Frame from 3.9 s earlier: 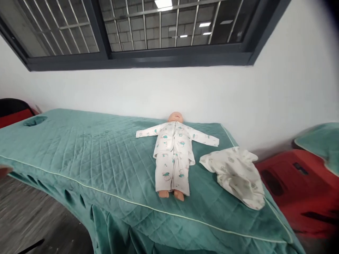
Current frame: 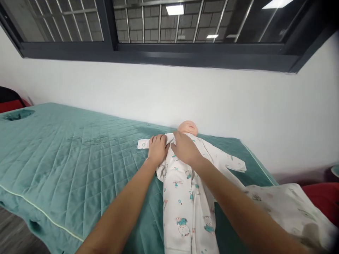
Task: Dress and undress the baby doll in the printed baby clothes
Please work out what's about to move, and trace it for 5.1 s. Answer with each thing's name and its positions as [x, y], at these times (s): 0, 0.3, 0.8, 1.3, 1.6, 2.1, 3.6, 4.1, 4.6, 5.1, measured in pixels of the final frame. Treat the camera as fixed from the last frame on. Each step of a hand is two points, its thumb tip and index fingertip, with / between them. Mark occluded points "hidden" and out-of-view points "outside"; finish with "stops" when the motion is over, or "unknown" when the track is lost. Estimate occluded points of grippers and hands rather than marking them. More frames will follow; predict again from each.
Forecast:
baby doll: [186, 167] [186, 167] [180, 158] [190, 156] [198, 158] [187, 157] [187, 146] [190, 136] [192, 150] [184, 136]
white baby shirt with teal print: [167, 157] [163, 158] [162, 158] [164, 160] [168, 161] [166, 163] [216, 177] [214, 171] [209, 170] [214, 173]
left hand: [169, 143]/[167, 138] [160, 140]/[162, 135] [163, 140]/[162, 135] [155, 140]/[158, 137] [153, 144]/[156, 142] [158, 145]/[164, 135] [214, 156]/[214, 156] [211, 151]/[211, 148] [202, 143]/[203, 139] [203, 147]/[204, 144]
right hand: [174, 143]/[172, 138] [169, 140]/[166, 135] [165, 143]/[164, 141] [172, 140]/[170, 137] [179, 137]/[175, 134] [169, 140]/[166, 135] [220, 151]/[219, 151] [228, 150]/[228, 152] [229, 151]/[230, 153] [231, 151]/[232, 150]

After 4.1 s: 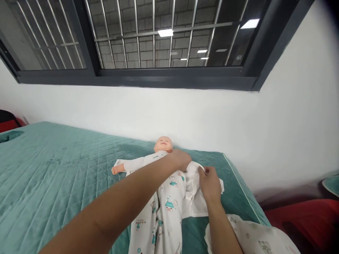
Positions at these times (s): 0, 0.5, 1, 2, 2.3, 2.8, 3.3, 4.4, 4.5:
baby doll: [158, 157] [155, 173] [151, 157] [151, 161] [150, 163] [153, 168] [161, 168] stops
white baby shirt with teal print: [193, 189] [190, 189] [191, 192] [191, 193] [191, 193] [189, 197] [186, 196] stops
left hand: [183, 170]/[185, 166] [173, 162]/[176, 157] [174, 166]/[178, 162] [189, 169]/[187, 163] [191, 174]/[190, 167] [193, 176]/[193, 173] [155, 162]/[156, 159] [157, 158]/[155, 151] [156, 159]/[155, 152]

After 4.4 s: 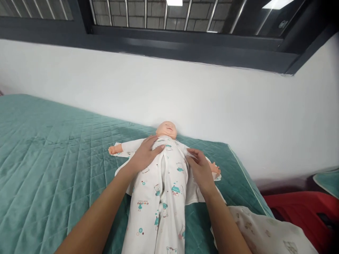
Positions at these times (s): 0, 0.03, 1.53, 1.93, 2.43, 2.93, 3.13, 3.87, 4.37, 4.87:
white baby pants with teal print: [159, 198] [159, 198] [150, 245] [149, 249] outside outside outside [138, 250] outside outside
left hand: [165, 145]/[161, 137] [164, 146]/[161, 138] [140, 182]/[137, 179] [135, 186]/[136, 181] [130, 188]/[129, 194] [132, 217]/[129, 203] [131, 210]/[129, 203] outside/[120, 230] outside/[119, 229] outside
right hand: [188, 156]/[189, 150] [187, 156]/[189, 150] [180, 181]/[188, 196] [177, 197]/[181, 208] [167, 213]/[174, 216] [169, 221]/[175, 228] outside [155, 226]/[162, 225] outside outside

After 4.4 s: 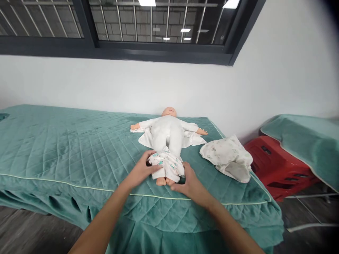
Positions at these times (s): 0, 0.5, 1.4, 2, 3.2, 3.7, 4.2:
baby doll: [168, 130] [168, 130] [168, 130] [168, 130] [142, 114] [107, 114] [104, 114]
white baby shirt with teal print: [191, 138] [191, 138] [191, 138] [191, 138] [191, 138] [191, 138] [172, 137]
white baby pants with teal print: [167, 165] [170, 171] [171, 178] [146, 132] [128, 150] [128, 150] [131, 166]
left hand: [161, 168]/[157, 153] [161, 180]/[161, 163] [150, 157]/[146, 144] [143, 49]/[130, 57] [132, 109]/[138, 116] [94, 117]/[97, 124] [130, 156]/[131, 153]
right hand: [170, 185]/[175, 167] [177, 177]/[184, 173] [208, 162]/[206, 167] [152, 51]/[164, 56] [143, 99]/[147, 103] [123, 105]/[127, 108] [173, 123]/[174, 124]

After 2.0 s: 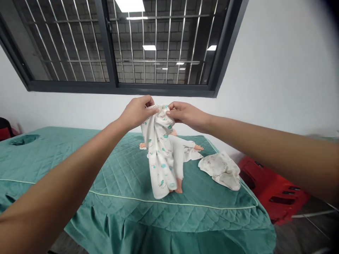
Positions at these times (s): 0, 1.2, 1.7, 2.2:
baby doll: [176, 147] [149, 133] [122, 134] [122, 135]
white baby shirt with teal print: [191, 152] [191, 152] [191, 152] [173, 153]
white baby pants with teal print: [159, 148] [141, 163] [141, 163] [144, 175]
left hand: [160, 110]/[153, 112] [143, 131]/[147, 136] [112, 137]/[113, 143] [142, 168]/[141, 166]
right hand: [165, 114]/[169, 114] [150, 122]/[153, 125] [134, 127]/[136, 129] [174, 141]/[175, 142]

